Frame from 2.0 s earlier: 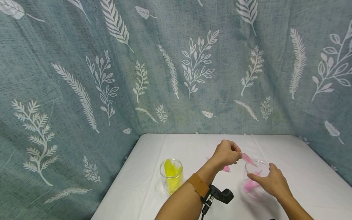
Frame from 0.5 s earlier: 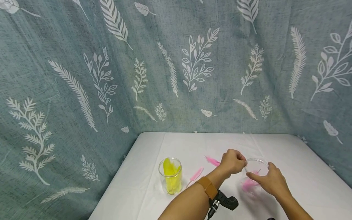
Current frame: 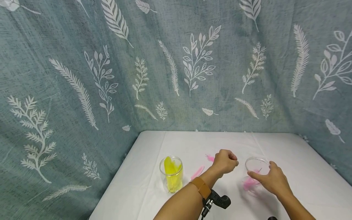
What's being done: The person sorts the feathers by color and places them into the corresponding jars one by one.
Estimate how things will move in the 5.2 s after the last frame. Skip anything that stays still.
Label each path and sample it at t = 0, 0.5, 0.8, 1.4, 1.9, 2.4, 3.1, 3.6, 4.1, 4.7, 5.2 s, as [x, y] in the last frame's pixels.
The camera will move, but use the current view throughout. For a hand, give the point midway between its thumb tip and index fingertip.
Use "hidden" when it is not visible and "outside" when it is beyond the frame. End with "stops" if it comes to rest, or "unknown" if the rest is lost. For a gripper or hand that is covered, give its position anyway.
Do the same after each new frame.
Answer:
slender pale pink feather: [197, 173] [197, 173] [197, 173] [197, 173] [197, 173] [197, 173] [196, 168] [196, 169] [202, 172] [207, 171] [218, 166]
left hand: [239, 160] [231, 161] [227, 162] [214, 166] [208, 168] [202, 170] [200, 178] [200, 179] [200, 179] [204, 173] [210, 162]

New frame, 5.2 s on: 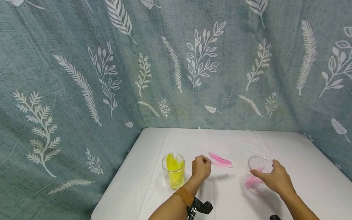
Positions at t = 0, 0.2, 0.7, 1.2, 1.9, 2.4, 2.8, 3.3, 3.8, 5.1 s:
slender pale pink feather: [221, 164] [223, 160] [230, 155] [239, 153] [249, 158] [253, 162] [257, 164] [258, 165] hidden hidden
left hand: [213, 160] [215, 156] [222, 148] [230, 144] [240, 147] [244, 150] [247, 153] [251, 154] [251, 154] [232, 151]

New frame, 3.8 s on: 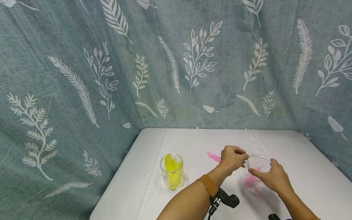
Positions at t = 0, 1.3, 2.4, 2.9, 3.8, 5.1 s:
broad bright pink feather: [215, 157] [215, 157] [215, 157] [215, 157] [219, 152] [218, 146]
left hand: [249, 153] [230, 150] [219, 156] [218, 156] [215, 158] [213, 161]

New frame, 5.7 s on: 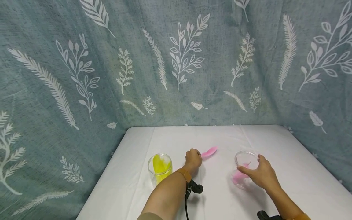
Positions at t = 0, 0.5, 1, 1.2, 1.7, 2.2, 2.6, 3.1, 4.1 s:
broad bright pink feather: [209, 153] [212, 146] [216, 144] [220, 142] [227, 143] [238, 151] [243, 158] [247, 162] hidden
left hand: [204, 154] [208, 148] [211, 143] [212, 140] [218, 137] [229, 143] [234, 148] [238, 151] unknown

